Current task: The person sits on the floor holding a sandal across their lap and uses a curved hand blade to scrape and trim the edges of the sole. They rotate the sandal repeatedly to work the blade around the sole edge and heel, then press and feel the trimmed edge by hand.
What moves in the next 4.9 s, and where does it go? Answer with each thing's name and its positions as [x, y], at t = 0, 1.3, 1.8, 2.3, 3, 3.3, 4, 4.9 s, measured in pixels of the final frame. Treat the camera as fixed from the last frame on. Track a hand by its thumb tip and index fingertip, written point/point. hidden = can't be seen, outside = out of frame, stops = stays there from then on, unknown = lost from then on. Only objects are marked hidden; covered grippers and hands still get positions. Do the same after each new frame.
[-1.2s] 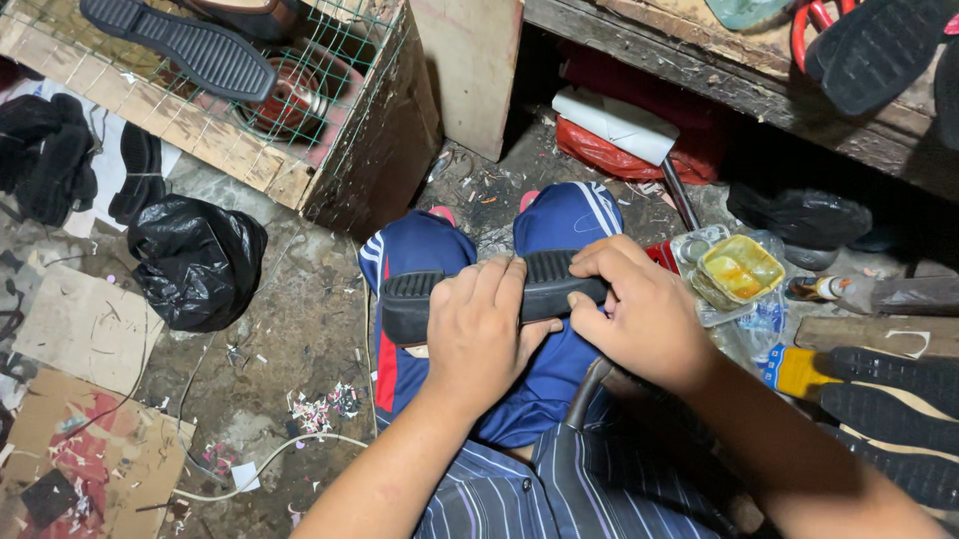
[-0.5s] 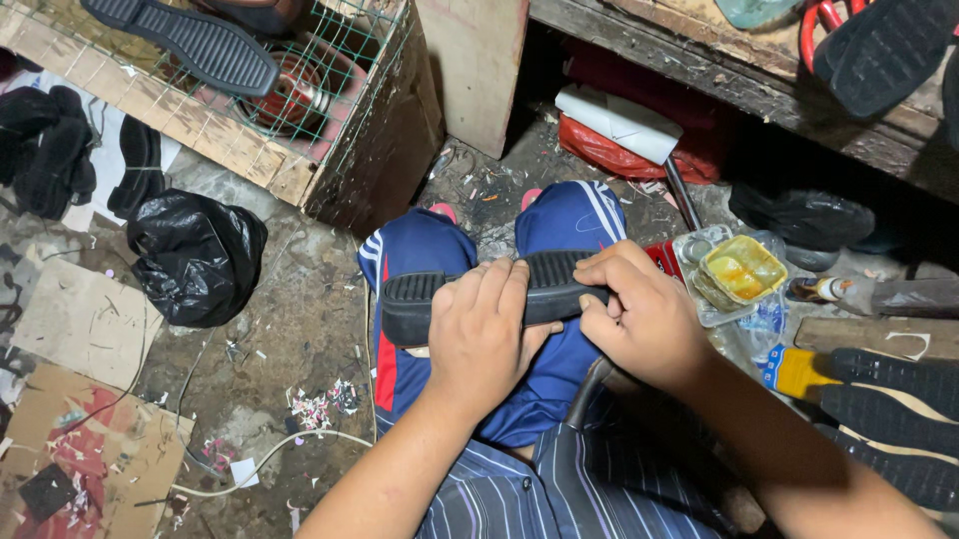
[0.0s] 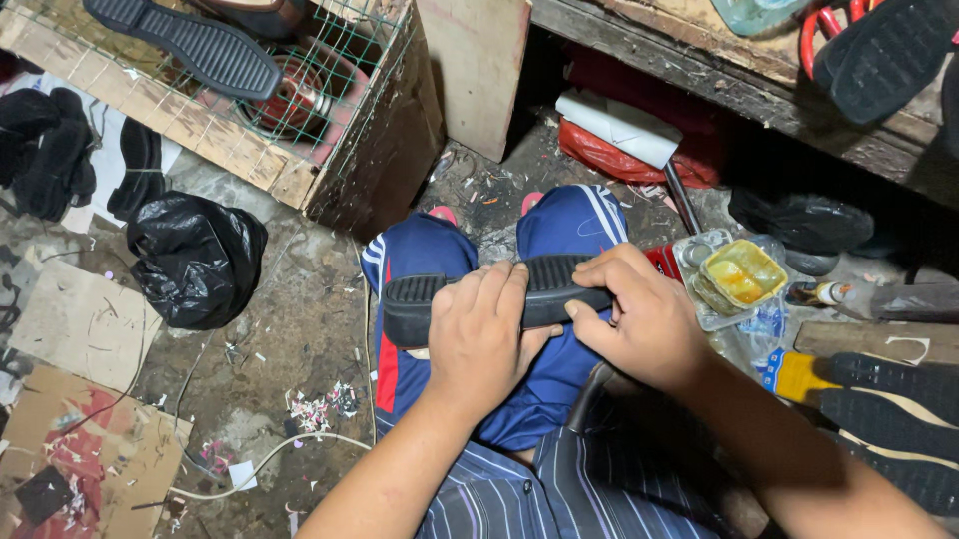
black-soled sandal with tan insole: [496, 299] [502, 286] stops
right hand: [580, 309]/[584, 279] [578, 305]/[566, 285] [579, 299]/[564, 278] [576, 302]/[568, 284] [569, 267]/[568, 255] [568, 277]/[572, 262] [571, 279]/[571, 263] [573, 305]/[575, 287]

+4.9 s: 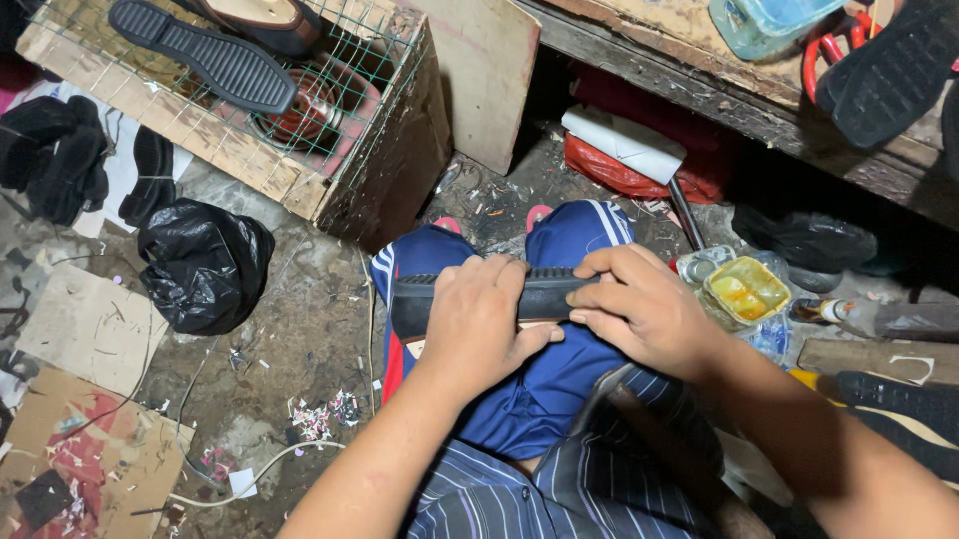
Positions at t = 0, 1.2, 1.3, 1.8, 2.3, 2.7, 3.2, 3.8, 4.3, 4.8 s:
black-soled sandal with tan insole: [505, 299] [534, 315] [534, 313] [530, 312] [533, 321] [510, 274] [523, 269] [525, 279] [514, 266] [441, 357]
cobbler's hammer with curved metal head: [653, 428] [653, 428] [653, 428] [653, 428] [653, 428] [664, 406] [636, 342] [836, 394] [741, 285] [585, 391]
left hand: [557, 341]/[527, 271] [572, 355]/[558, 265] [572, 357]/[551, 265] [566, 349]/[535, 256] [563, 327]/[541, 269] [525, 319]/[535, 221] [518, 281]/[514, 247] [522, 285]/[518, 251] [457, 318]/[426, 238] [402, 283]/[401, 260]
right hand: [581, 323]/[583, 305] [612, 322]/[625, 327] [622, 309]/[632, 313] [604, 311]/[624, 291] [669, 316]/[680, 311] [661, 438]/[677, 417] [638, 383]/[648, 357] [679, 358]/[687, 352] [712, 330]/[732, 291] [583, 410]/[571, 372]

